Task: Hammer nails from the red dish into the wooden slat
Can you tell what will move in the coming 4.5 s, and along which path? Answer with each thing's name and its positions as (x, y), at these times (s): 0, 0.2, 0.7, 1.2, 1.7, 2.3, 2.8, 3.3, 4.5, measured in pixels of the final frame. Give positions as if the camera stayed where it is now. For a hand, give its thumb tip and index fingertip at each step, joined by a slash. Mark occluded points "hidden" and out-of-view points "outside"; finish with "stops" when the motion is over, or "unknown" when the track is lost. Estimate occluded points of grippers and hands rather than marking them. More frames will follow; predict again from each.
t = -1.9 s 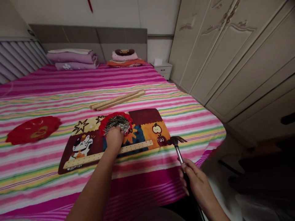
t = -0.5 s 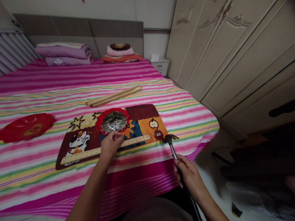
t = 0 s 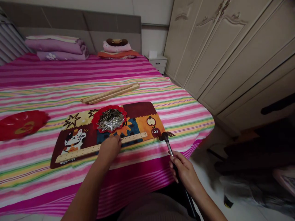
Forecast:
claw hammer with black grip: (171, 154) (172, 154) (172, 154) (172, 154) (171, 153) (155, 148) (169, 152) (168, 154) (168, 155)
small steel nail: (127, 135) (130, 136) (140, 134) (141, 135) (141, 135) (141, 137) hidden hidden hidden
left hand: (119, 141)/(120, 143) (130, 138)/(130, 139) (140, 135)/(140, 135) (140, 135)/(141, 135) (141, 136)/(142, 137) (140, 136)/(142, 137) (122, 127)/(123, 127) (116, 125)/(115, 127) (136, 134)/(137, 134)
right hand: (170, 156)/(169, 156) (170, 156)/(170, 157) (171, 156)/(170, 156) (170, 156)/(169, 156) (171, 155)/(167, 153) (154, 149)/(153, 152) (169, 154)/(164, 153) (167, 156)/(164, 154) (167, 157)/(164, 156)

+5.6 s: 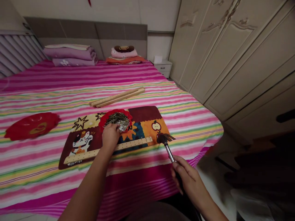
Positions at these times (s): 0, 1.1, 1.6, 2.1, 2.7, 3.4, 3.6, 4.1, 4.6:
claw hammer with black grip: (172, 159) (172, 165) (172, 165) (171, 166) (163, 159) (171, 160) (171, 161) (170, 163) (169, 166)
small steel nail: hidden (137, 142) (141, 140) (141, 140) (143, 142) hidden hidden hidden hidden
left hand: (117, 129)/(120, 126) (138, 143)/(136, 143) (142, 140)/(141, 141) (142, 140)/(141, 140) (142, 142)/(143, 142) (124, 133)/(124, 131) (118, 130)/(119, 131) (120, 132)/(120, 132) (118, 127)/(116, 125)
right hand: (173, 162)/(168, 160) (172, 167)/(168, 165) (172, 166)/(169, 167) (171, 167)/(168, 168) (163, 160)/(159, 161) (171, 162)/(166, 160) (171, 163)/(166, 161) (170, 166)/(166, 164) (170, 168)/(165, 166)

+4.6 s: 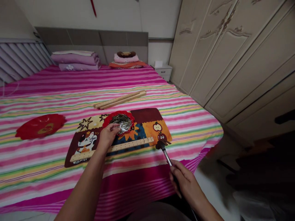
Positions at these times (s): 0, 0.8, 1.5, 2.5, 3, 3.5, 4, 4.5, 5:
claw hammer with black grip: (170, 164) (169, 165) (170, 165) (158, 152) (157, 152) (166, 158) stops
small steel nail: (118, 126) (124, 132) (139, 139) (141, 140) (141, 140) hidden hidden hidden hidden
small steel nail: hidden hidden hidden hidden hidden hidden hidden (125, 137) (135, 141)
left hand: (121, 127)/(119, 126) (127, 133)/(125, 132) (141, 137)/(139, 138) (140, 140)/(141, 140) (139, 140)/(139, 139) (122, 129)/(123, 130) (119, 128)/(120, 130) (128, 141)/(125, 137) (137, 143)/(135, 142)
right hand: (170, 165)/(167, 164) (169, 166)/(165, 166) (170, 166)/(168, 168) (158, 153)/(154, 154) (157, 153)/(153, 153) (166, 159)/(163, 160) (165, 160)/(163, 161) (166, 162)/(163, 162) (166, 162)/(164, 164)

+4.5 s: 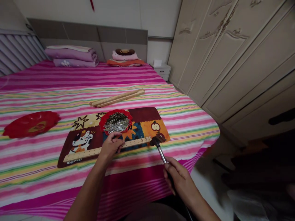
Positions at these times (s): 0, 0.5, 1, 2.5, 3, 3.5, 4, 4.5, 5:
claw hammer with black grip: (165, 161) (165, 161) (172, 161) (172, 163) (156, 155) (157, 159) (151, 154) (167, 159) (167, 160)
small steel nail: (122, 136) (132, 141) (137, 148) (138, 141) (140, 141) (139, 142) (138, 143) hidden hidden
left hand: (125, 140)/(122, 136) (134, 142)/(132, 141) (137, 151)/(137, 151) (139, 141)/(138, 141) (138, 143)/(139, 143) (137, 143)/(139, 144) (138, 143)/(139, 144) (121, 134)/(123, 132) (118, 129)/(119, 131)
right hand: (164, 162)/(161, 162) (165, 162)/(162, 165) (171, 163)/(168, 162) (170, 164)/(168, 164) (156, 156)/(152, 159) (157, 159)/(153, 161) (151, 154)/(149, 158) (166, 160)/(161, 160) (167, 162)/(162, 160)

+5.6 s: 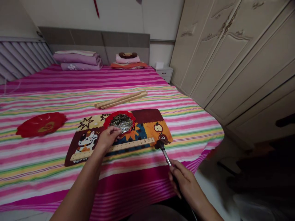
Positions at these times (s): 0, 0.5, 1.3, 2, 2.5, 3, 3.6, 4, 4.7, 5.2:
claw hammer with black grip: (169, 163) (169, 164) (169, 165) (171, 166) (171, 165) (157, 155) (155, 156) (165, 161) (166, 164) (167, 164)
small steel nail: (119, 130) (130, 145) (131, 141) (136, 138) (137, 140) (137, 141) (139, 142) hidden hidden hidden
small steel nail: hidden hidden hidden hidden hidden hidden hidden hidden (125, 136) (136, 142)
left hand: (122, 130)/(120, 130) (130, 148)/(130, 144) (133, 142)/(129, 141) (137, 138)/(136, 138) (138, 139)/(138, 139) (138, 141)/(138, 143) (137, 142)/(138, 141) (120, 131)/(123, 130) (127, 138)/(125, 137) (138, 141)/(135, 142)
right hand: (169, 165)/(165, 162) (170, 167)/(167, 165) (168, 167)/(167, 167) (170, 167)/(169, 169) (169, 167)/(168, 168) (157, 156)/(153, 157) (154, 157)/(151, 157) (165, 162)/(161, 161) (166, 165)/(163, 166) (167, 165)/(165, 165)

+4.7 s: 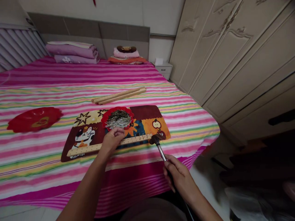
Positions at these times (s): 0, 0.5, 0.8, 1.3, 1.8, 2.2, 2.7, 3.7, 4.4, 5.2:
claw hammer with black grip: (165, 159) (165, 159) (165, 160) (151, 151) (157, 155) (163, 157) (163, 158) (163, 159) (163, 160) (152, 152)
small steel nail: (124, 132) (134, 138) (135, 138) (137, 139) (137, 139) hidden hidden hidden hidden hidden
small steel nail: hidden hidden hidden hidden hidden hidden (117, 124) (127, 134) (130, 136) (132, 137)
left hand: (126, 134)/(124, 133) (136, 137)/(134, 138) (137, 138)/(135, 138) (136, 140)/(137, 140) (135, 140)/(136, 139) (120, 126)/(121, 127) (118, 125)/(117, 127) (128, 137)/(127, 134) (131, 136)/(130, 135) (132, 137)/(132, 138)
right hand: (164, 160)/(161, 161) (165, 161)/(163, 160) (164, 161)/(161, 160) (151, 151)/(147, 154) (156, 156)/(153, 158) (163, 158)/(159, 157) (163, 159)/(160, 160) (163, 161)/(160, 161) (162, 161)/(161, 164) (153, 153)/(149, 155)

